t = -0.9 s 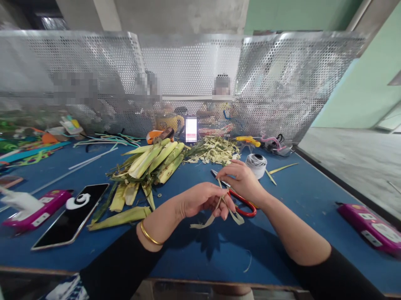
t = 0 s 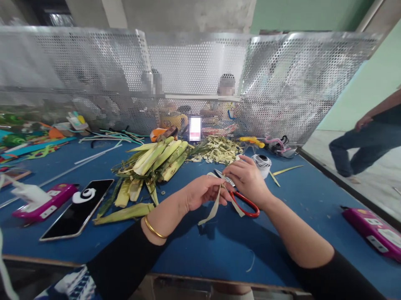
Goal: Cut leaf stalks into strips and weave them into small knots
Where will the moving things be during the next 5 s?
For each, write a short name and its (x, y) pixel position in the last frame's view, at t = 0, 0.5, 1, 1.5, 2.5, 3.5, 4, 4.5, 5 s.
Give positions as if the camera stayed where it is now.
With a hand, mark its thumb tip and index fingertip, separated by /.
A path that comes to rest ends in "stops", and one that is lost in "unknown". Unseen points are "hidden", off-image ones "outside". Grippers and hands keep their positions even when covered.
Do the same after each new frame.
pale leaf strip knot: (222, 185) (216, 174) (217, 171) (218, 176) (220, 176) (215, 174) (215, 175) (222, 181) (224, 187)
left hand: (225, 180)/(233, 191) (220, 175)/(224, 171) (222, 173)/(226, 172) (224, 174)/(227, 177) (221, 177)/(226, 182) (216, 170)/(220, 175) (217, 173)/(217, 176) (225, 182)/(223, 184) (229, 192)/(228, 196)
right hand: (227, 171)/(222, 178) (218, 180)/(219, 183) (224, 184)/(224, 188) (225, 168)/(228, 178) (221, 170)/(224, 179) (219, 178)/(230, 188) (219, 183)/(228, 191) (224, 171)/(225, 178) (219, 177)/(225, 183)

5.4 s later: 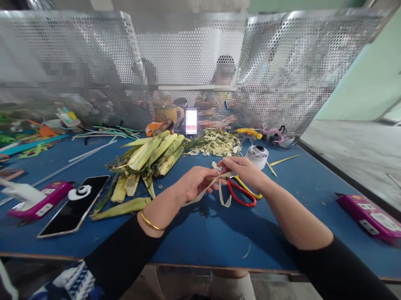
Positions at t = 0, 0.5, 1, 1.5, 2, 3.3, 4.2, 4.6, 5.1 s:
pale leaf strip knot: (219, 176) (214, 167) (212, 167) (211, 167) (210, 166) (206, 168) (207, 167) (212, 168) (206, 164)
left hand: (221, 172)/(225, 178) (217, 165)/(219, 168) (215, 166)/(218, 164) (214, 166)/(217, 164) (212, 161)/(213, 166) (209, 160)/(212, 164) (214, 161)/(215, 165) (210, 159)/(220, 165) (207, 158)/(210, 165)
right hand: (220, 161)/(221, 171) (223, 162)/(221, 166) (213, 177)/(219, 186) (213, 176)/(220, 186) (214, 175)/(222, 184) (213, 177)/(212, 180) (208, 181)/(205, 185) (220, 163)/(225, 170) (216, 168)/(211, 167)

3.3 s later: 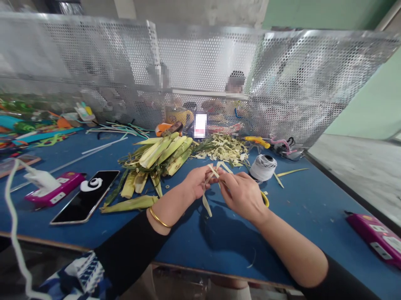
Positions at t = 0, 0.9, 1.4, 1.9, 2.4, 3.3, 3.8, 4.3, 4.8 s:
pale leaf strip knot: (214, 172) (216, 172) (220, 173) (215, 168) (227, 176) (231, 176) (227, 171) (221, 171) (218, 169)
left hand: (217, 165)/(220, 169) (223, 166)/(224, 170) (219, 164)/(228, 171) (216, 162)/(219, 169) (234, 174)/(230, 186) (230, 177)/(232, 175) (230, 170)/(227, 173) (220, 166)/(218, 165) (216, 166)/(215, 166)
right hand: (222, 181)/(220, 185) (216, 185)/(213, 189) (228, 169)/(233, 176) (226, 174)/(221, 172) (232, 170)/(233, 176) (235, 169)/(235, 176) (229, 168)/(232, 163) (232, 172)/(226, 156) (234, 167)/(232, 156)

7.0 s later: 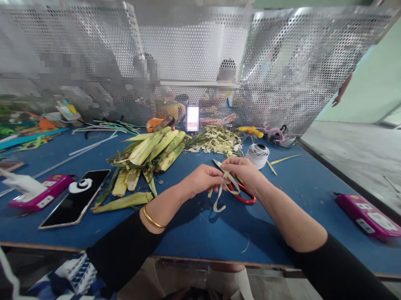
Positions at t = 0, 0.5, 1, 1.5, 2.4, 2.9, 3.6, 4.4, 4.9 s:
pale leaf strip knot: (224, 177) (230, 186) (229, 177) (217, 164) (211, 163) (210, 163) (210, 165) (212, 164) (212, 163)
left hand: (232, 181)/(229, 188) (230, 194)/(232, 201) (233, 182)/(232, 190) (221, 162)/(219, 167) (215, 162)/(212, 161) (219, 166)/(214, 164) (218, 162)/(217, 163) (218, 162)/(214, 167) (213, 157)/(214, 164)
right hand: (220, 168)/(224, 170) (225, 162)/(227, 166) (244, 147)/(244, 151) (218, 160)/(219, 172) (219, 171)/(209, 168) (215, 173)/(212, 177) (209, 187)/(206, 192) (215, 168)/(221, 177) (222, 160)/(224, 166)

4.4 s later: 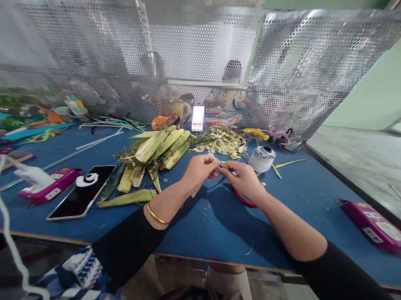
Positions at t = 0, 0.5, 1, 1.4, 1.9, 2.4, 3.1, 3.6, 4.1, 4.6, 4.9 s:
pale leaf strip knot: (217, 164) (218, 164) (221, 168) (225, 176) (226, 167) (220, 165) (219, 166) (217, 164) (216, 165) (218, 165) (220, 169)
left hand: (224, 162)/(219, 168) (219, 157)/(219, 164) (225, 167)/(222, 173) (232, 175)/(228, 184) (225, 166)/(230, 169) (226, 165)/(226, 163) (225, 165)/(225, 164) (218, 156)/(222, 158) (219, 160)/(219, 164) (226, 164)/(219, 171) (233, 176)/(226, 186)
right hand: (220, 169)/(226, 178) (228, 161)/(230, 167) (227, 165)/(227, 167) (222, 166)/(225, 172) (234, 156)/(233, 163) (219, 171)/(221, 180) (220, 176)/(223, 184) (226, 162)/(226, 167) (223, 169)/(227, 179) (226, 164)/(227, 168) (222, 163)/(223, 176)

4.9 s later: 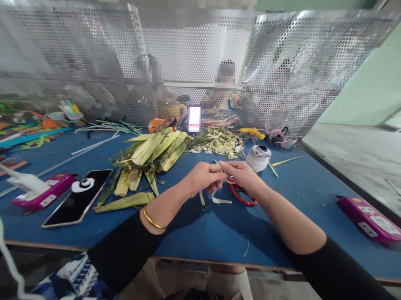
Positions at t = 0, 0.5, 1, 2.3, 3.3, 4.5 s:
pale leaf strip knot: (217, 169) (222, 173) (210, 167) (216, 164) (211, 163) (223, 169)
left hand: (229, 176)/(223, 186) (223, 179)/(223, 189) (216, 162)/(215, 165) (214, 157)/(222, 164) (209, 155)/(215, 162) (222, 163)/(225, 168)
right hand: (218, 164)/(220, 176) (226, 159)/(232, 166) (219, 175)/(217, 179) (224, 158)/(224, 167) (220, 167)/(213, 165) (226, 160)/(229, 171)

